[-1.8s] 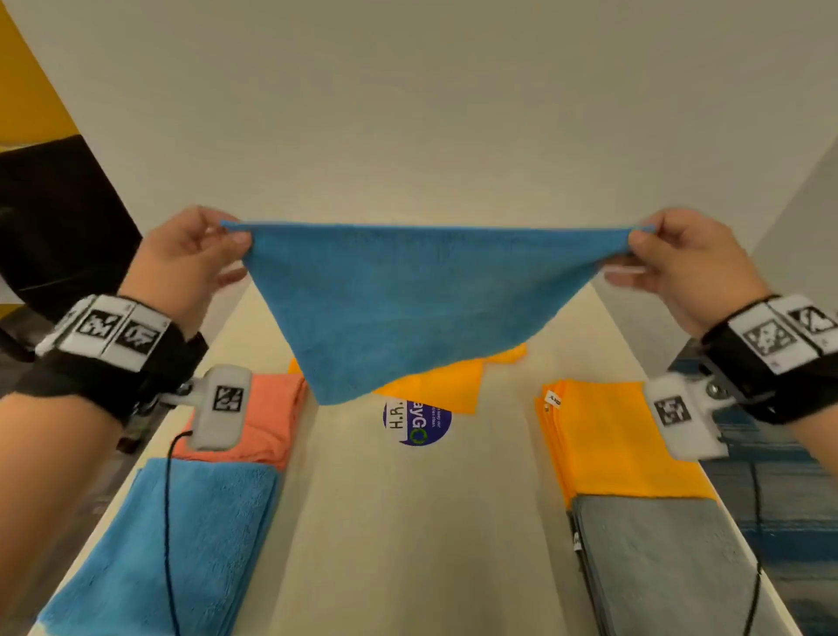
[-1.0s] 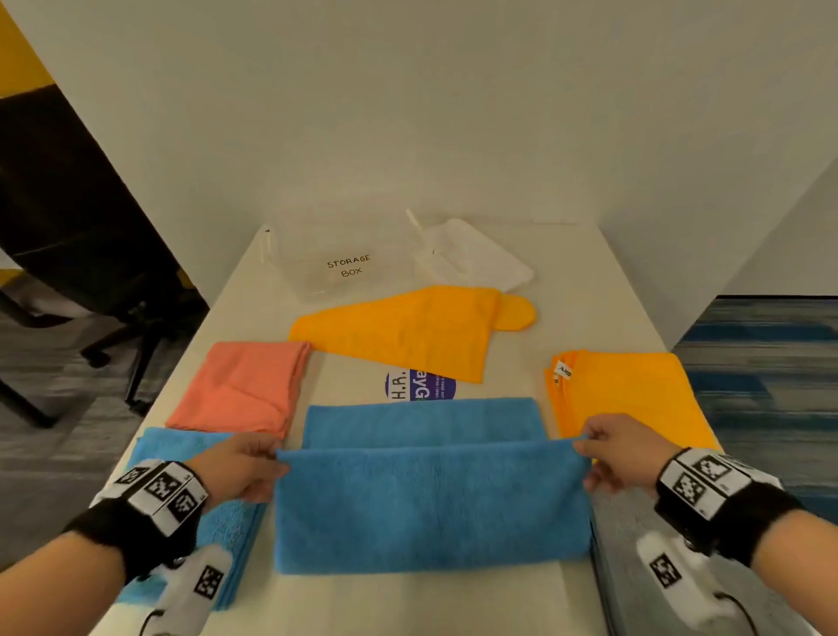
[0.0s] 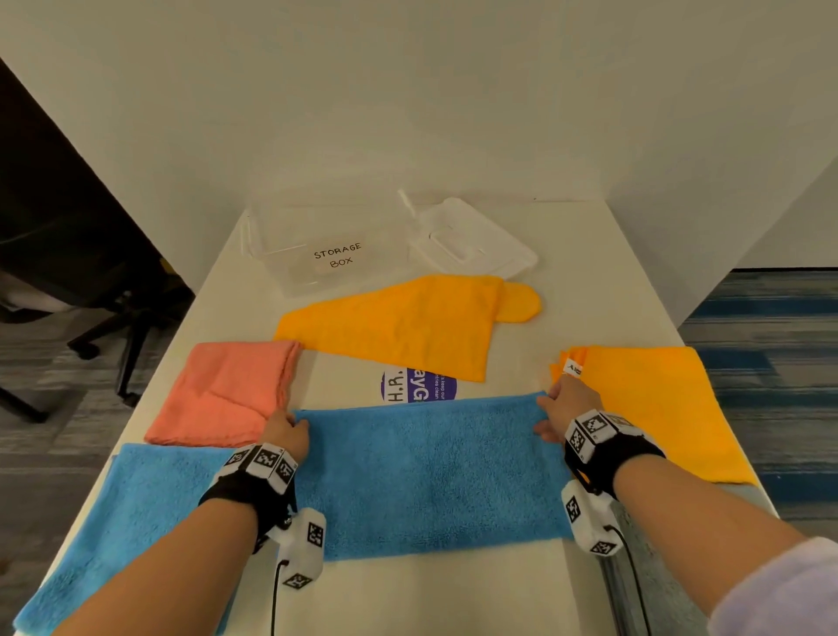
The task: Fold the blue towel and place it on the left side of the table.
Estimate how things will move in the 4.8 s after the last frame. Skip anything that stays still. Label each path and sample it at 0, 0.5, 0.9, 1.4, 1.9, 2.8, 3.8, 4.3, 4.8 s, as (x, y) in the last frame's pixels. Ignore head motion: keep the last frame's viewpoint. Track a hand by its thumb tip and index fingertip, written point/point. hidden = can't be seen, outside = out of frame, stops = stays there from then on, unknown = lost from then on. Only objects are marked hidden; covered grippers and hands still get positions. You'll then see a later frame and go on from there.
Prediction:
blue towel: (429, 477) (441, 477) (425, 479) (427, 477) (431, 480) (435, 476) (445, 475) (408, 477) (394, 480)
left hand: (301, 421)/(297, 426) (326, 459)/(331, 432) (294, 415)/(300, 413) (304, 410)/(300, 393) (366, 411)/(367, 404) (361, 404)/(356, 408) (386, 494)/(386, 444) (369, 449)/(369, 447) (341, 464)/(362, 432)
right hand: (540, 406)/(550, 403) (533, 447)/(542, 435) (530, 451)/(553, 416) (524, 418)/(538, 387) (494, 401)/(485, 397) (500, 394)/(494, 389) (544, 463)/(540, 447) (418, 447)/(425, 416) (436, 472)/(427, 459)

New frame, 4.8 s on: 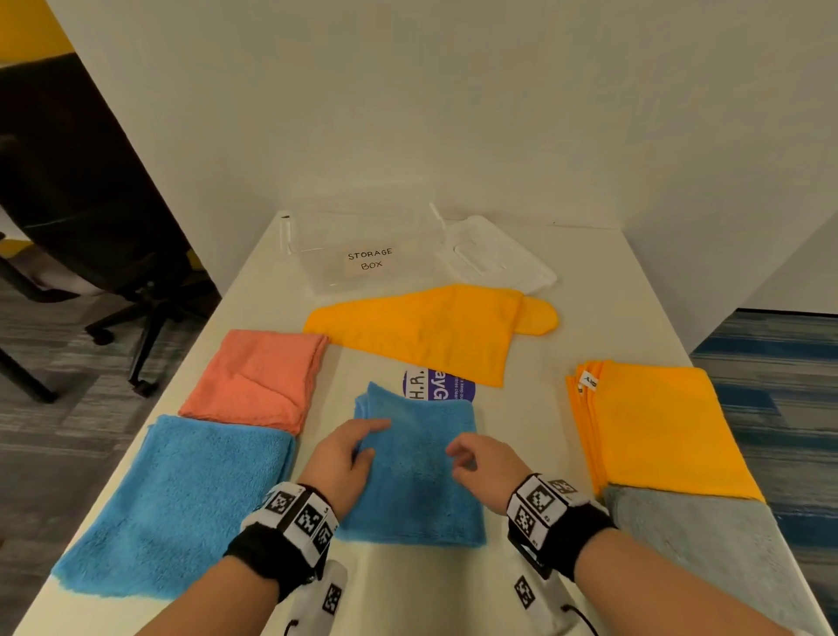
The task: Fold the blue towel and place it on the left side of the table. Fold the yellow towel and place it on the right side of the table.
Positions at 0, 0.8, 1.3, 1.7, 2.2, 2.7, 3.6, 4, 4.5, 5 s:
blue towel: (415, 469) (433, 487) (390, 475) (295, 478) outside (7, 513) (103, 453) (138, 463) stops
yellow towel: (440, 329) (440, 329) (440, 329) (440, 329) (440, 329) (440, 329) (440, 329) (444, 326) (434, 334) (487, 403)
left hand: (366, 450)/(389, 420) (348, 488)/(338, 447) (349, 493)/(344, 476) (332, 485)/(326, 464) (104, 512)/(153, 457) (97, 524)/(133, 453) (246, 528)/(264, 431) (252, 523)/(264, 429) (315, 456)/(323, 409) (386, 413)/(415, 387)
right hand: (456, 465)/(447, 453) (467, 557)/(453, 466) (448, 493)/(453, 433) (409, 486)/(410, 449) (261, 500)/(258, 433) (251, 482)/(251, 451) (379, 385)/(377, 376) (454, 392)/(456, 379) (451, 379)/(447, 380) (488, 301)/(484, 263)

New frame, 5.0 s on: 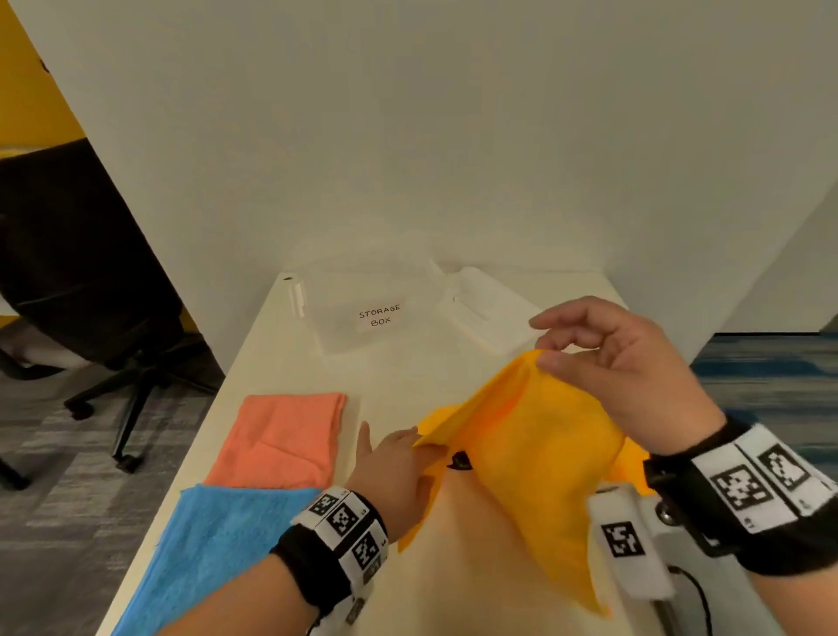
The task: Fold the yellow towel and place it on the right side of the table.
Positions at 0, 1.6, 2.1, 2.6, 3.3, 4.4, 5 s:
yellow towel: (530, 452) (494, 433) hidden hidden (484, 529) (479, 558) (474, 559)
left hand: (427, 470)/(450, 441) (271, 332)/(278, 330) unknown
right hand: (538, 360)/(533, 328) (786, 352)/(731, 341) unknown

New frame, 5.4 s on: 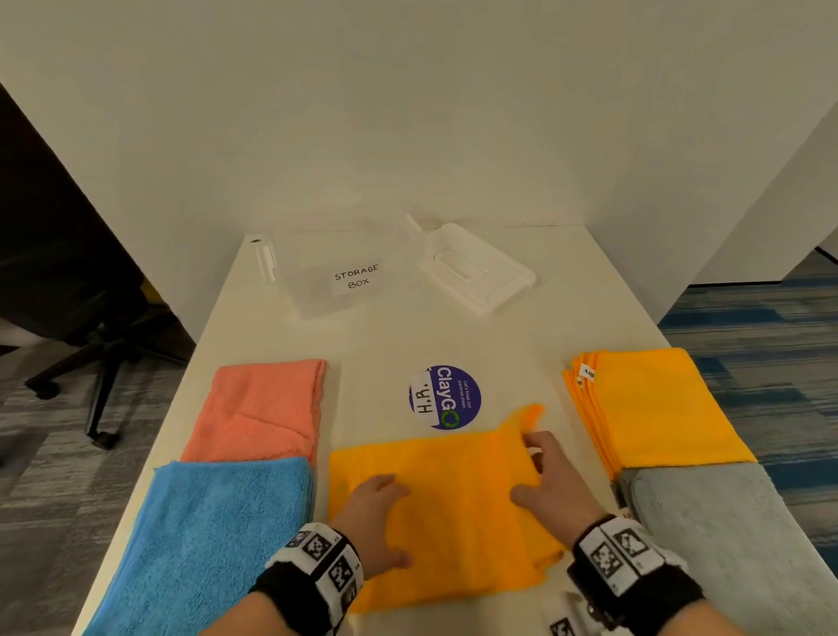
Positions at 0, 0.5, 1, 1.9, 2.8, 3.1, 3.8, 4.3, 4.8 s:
yellow towel: (448, 514) (391, 525) (391, 523) (398, 525) (406, 527) (403, 523) (413, 519) (420, 520) (496, 513)
left hand: (416, 547)/(408, 477) (372, 498)/(344, 436) (330, 534)/(340, 450) (334, 528)/(356, 460) (333, 531)/(347, 454) (339, 532)/(343, 448) (377, 529)/(356, 445) (384, 524)/(376, 440) (438, 570)/(473, 516)
right hand: (502, 490)/(509, 440) (422, 498)/(412, 475) (443, 575)/(424, 488) (465, 505)/(456, 486) (470, 445)/(467, 441) (462, 446)/(458, 434) (468, 487)/(484, 493) (469, 549)/(481, 548) (534, 494)/(524, 489)

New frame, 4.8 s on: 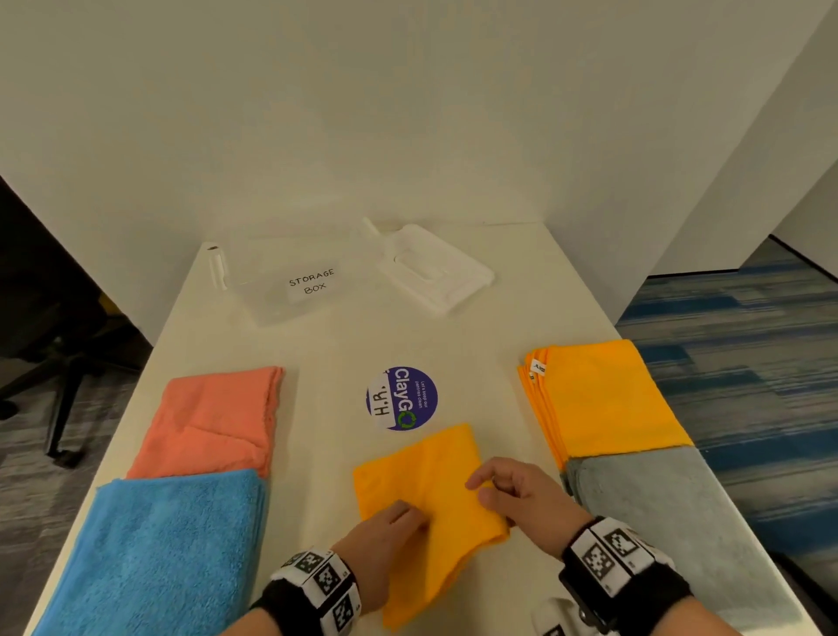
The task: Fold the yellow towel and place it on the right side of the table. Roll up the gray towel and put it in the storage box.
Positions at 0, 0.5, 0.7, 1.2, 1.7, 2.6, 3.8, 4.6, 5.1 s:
yellow towel: (429, 511) (525, 459) (583, 401) (614, 395) stops
clear plastic storage box: (299, 268) (299, 268) (299, 268) (299, 268) (299, 268) (299, 268) (337, 296) (400, 365) (401, 364)
left hand: (391, 570)/(427, 514) (488, 487)/(485, 484) (547, 429)/(528, 391) (579, 365)/(546, 349) (573, 424)/(553, 372) (372, 375)/(366, 350) (292, 329)/(272, 335) (349, 396)/(343, 397) (375, 420)/(377, 388)
right hand: (477, 489)/(466, 485) (572, 423)/(572, 424) (649, 351)/(663, 376) (652, 356)/(655, 343) (641, 406)/(635, 370) (592, 344)/(602, 301) (385, 319)/(397, 319) (458, 396)/(465, 394) (495, 387)/(489, 364)

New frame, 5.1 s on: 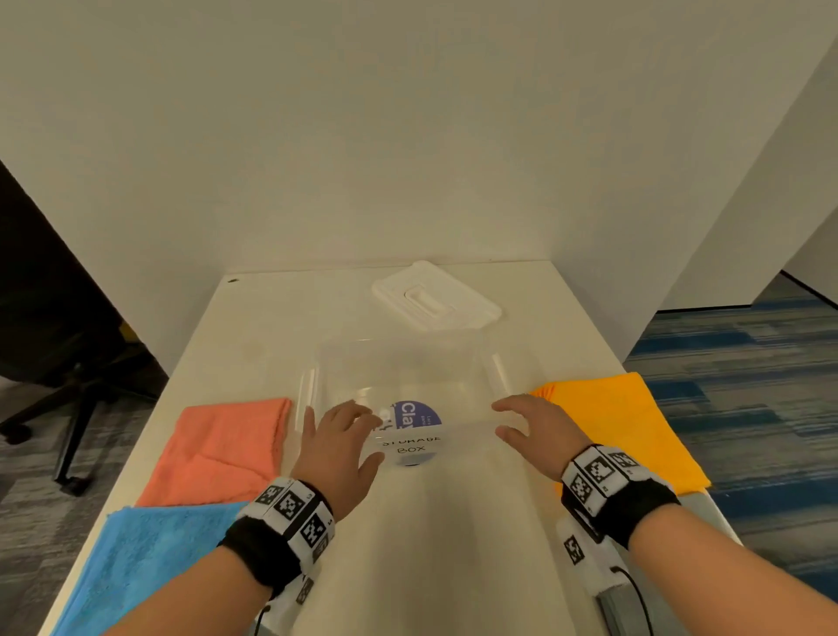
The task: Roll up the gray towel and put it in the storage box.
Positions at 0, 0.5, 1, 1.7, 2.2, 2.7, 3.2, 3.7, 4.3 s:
gray towel: (648, 590) (660, 587) (581, 598) (448, 544) (446, 542) (444, 540) (442, 534) stops
folded gray towel stack: hidden hidden (594, 608) (459, 566) (459, 627) stops
left hand: (380, 456)/(383, 424) (518, 540)/(533, 493) (525, 561)/(489, 503) (376, 517)/(367, 476) (421, 624)/(411, 592) (409, 616)/(410, 591) (406, 580)/(396, 574) (418, 618)/(423, 601) (426, 605)/(435, 595)
right hand: (498, 425)/(493, 402) (690, 527)/(718, 512) (596, 560)/(626, 548) (505, 477)/(519, 444) (482, 569)/(474, 558) (467, 632)/(462, 567) (473, 557)/(473, 565) (486, 570)/(476, 571) (478, 598)/(473, 592)

